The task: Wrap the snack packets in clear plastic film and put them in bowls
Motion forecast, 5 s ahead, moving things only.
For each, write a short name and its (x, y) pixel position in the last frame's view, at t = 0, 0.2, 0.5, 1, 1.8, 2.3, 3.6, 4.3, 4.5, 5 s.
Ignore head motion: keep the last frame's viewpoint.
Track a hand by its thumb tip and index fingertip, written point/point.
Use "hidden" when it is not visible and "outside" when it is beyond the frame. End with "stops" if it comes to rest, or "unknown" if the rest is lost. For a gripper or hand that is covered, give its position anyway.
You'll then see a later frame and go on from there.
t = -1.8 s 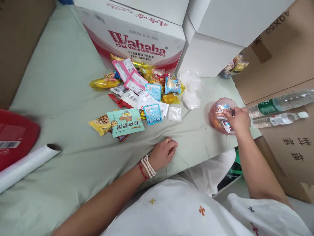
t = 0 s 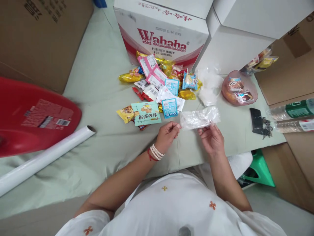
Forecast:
clear plastic film sheet: (199, 118) (197, 121) (188, 128) (185, 115) (194, 133) (185, 134) (188, 138) (195, 129) (194, 136) (194, 136)
light blue cake packet: (190, 81) (190, 81) (190, 81) (190, 81) (190, 81) (190, 81) (190, 81) (190, 81) (190, 81) (198, 98)
left hand: (182, 125)/(178, 130) (185, 131)/(179, 126) (180, 123)/(178, 128) (168, 113)/(165, 120) (185, 119)/(177, 126) (166, 125)/(164, 129) (166, 128)/(156, 128) (172, 147)/(175, 132) (171, 142)/(175, 133) (178, 156)/(179, 137)
right hand: (210, 123)/(209, 124) (207, 126)/(205, 126) (198, 129)/(197, 130) (214, 132)/(215, 128) (194, 130)/(196, 118) (200, 123)/(198, 124) (202, 127)/(203, 125) (216, 110)/(216, 110) (196, 85)/(196, 78) (193, 105)/(195, 95)

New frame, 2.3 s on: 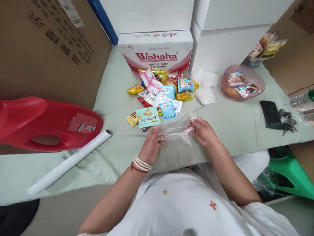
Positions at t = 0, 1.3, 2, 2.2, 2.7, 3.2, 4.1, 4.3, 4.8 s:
clear plastic film sheet: (177, 132) (181, 136) (187, 126) (186, 133) (186, 133) (186, 133) (191, 138) (186, 135) (189, 138)
light blue cake packet: (185, 85) (185, 85) (185, 85) (185, 85) (187, 97) (206, 142) (184, 131) (180, 131) (183, 134)
left hand: (159, 124)/(161, 129) (162, 127)/(155, 129) (170, 146)/(173, 132) (169, 141)/(174, 133) (177, 153)/(177, 136) (176, 154)/(172, 130) (160, 146)/(172, 140) (160, 144)/(170, 133) (165, 151)/(180, 148)
right hand: (191, 120)/(192, 122) (196, 124)/(200, 123) (212, 107)/(213, 107) (190, 86)/(190, 80) (184, 104)/(185, 95) (209, 145)/(206, 140) (199, 149)/(195, 143) (184, 139)/(181, 127) (186, 138)/(182, 123)

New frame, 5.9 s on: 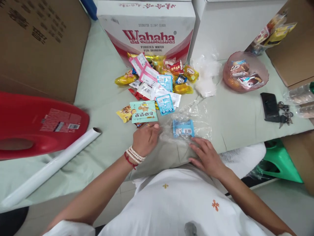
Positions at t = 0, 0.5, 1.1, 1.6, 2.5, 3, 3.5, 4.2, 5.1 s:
clear plastic film sheet: (185, 126) (187, 125) (179, 124) (182, 122) (173, 127) (184, 125) (185, 124) (188, 123) (253, 64)
light blue cake packet: (183, 128) (183, 128) (183, 128) (183, 128) (176, 126) (183, 125) (184, 125) (188, 123) (253, 64)
mint green snack packet: (144, 111) (144, 111) (139, 110) (132, 106) (138, 109) stops
left hand: (161, 126)/(162, 129) (166, 116)/(164, 121) (160, 127)/(163, 113) (155, 112)/(152, 104) (156, 120)/(156, 114) (175, 126)/(174, 129) (181, 126)/(175, 118) (193, 135)/(192, 118) (148, 155)/(149, 147)
right hand: (191, 158)/(188, 145) (190, 153)/(190, 138) (194, 121)/(191, 122) (196, 113)/(195, 111) (181, 135)/(171, 133) (182, 146)/(177, 131) (195, 125)/(198, 120) (188, 133)/(185, 123) (258, 53)/(271, 54)

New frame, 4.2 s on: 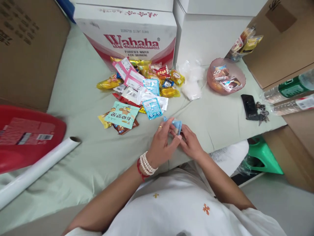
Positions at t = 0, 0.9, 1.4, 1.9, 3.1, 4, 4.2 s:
clear plastic film sheet: (175, 126) (231, 69) stops
light blue cake packet: (175, 126) (231, 69) stops
clear plastic film sheet: (192, 90) (192, 90) (194, 91) (192, 93) (160, 138) (155, 150) (153, 148)
left hand: (179, 138)/(178, 120) (135, 163)/(136, 154) (138, 161)/(142, 156) (158, 131)/(160, 130) (120, 120)/(121, 120) (144, 140)/(141, 143) (137, 137)/(136, 141)
right hand: (176, 136)/(173, 126) (235, 60)/(245, 60) (197, 92)/(197, 92) (202, 100)/(200, 98) (189, 149)/(182, 149) (149, 144)/(148, 145) (154, 135)/(157, 135)

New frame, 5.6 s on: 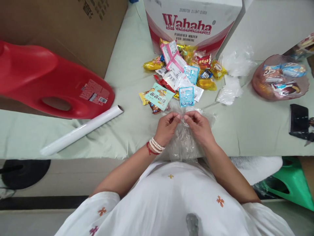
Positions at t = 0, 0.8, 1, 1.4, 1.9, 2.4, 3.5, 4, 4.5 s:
clear plastic film sheet: (182, 136) (168, 126) (169, 131) (179, 127) (190, 125) (182, 128) (184, 131) stops
pink and white snack packet: (177, 64) (177, 64) (177, 64) (177, 64) (177, 64) (177, 64) (208, 53) (173, 48) (168, 58)
pink and white snack packet: (170, 51) (170, 51) (170, 51) (170, 51) (170, 51) (170, 51) (170, 51) (166, 57) (165, 61)
left hand: (183, 115)/(181, 121) (145, 110)/(143, 116) (132, 106)/(139, 114) (149, 107)/(140, 98) (174, 143)/(176, 122) (168, 134)/(171, 123) (167, 137)/(170, 126) (167, 138)/(169, 125) (166, 139)/(167, 124)
right hand: (185, 116)/(185, 118) (193, 108)/(197, 112) (193, 108)/(197, 111) (199, 102)/(203, 104) (205, 92)/(209, 96) (194, 140)/(186, 134) (206, 48)/(208, 49) (165, 46)/(177, 47) (167, 69)/(176, 54)

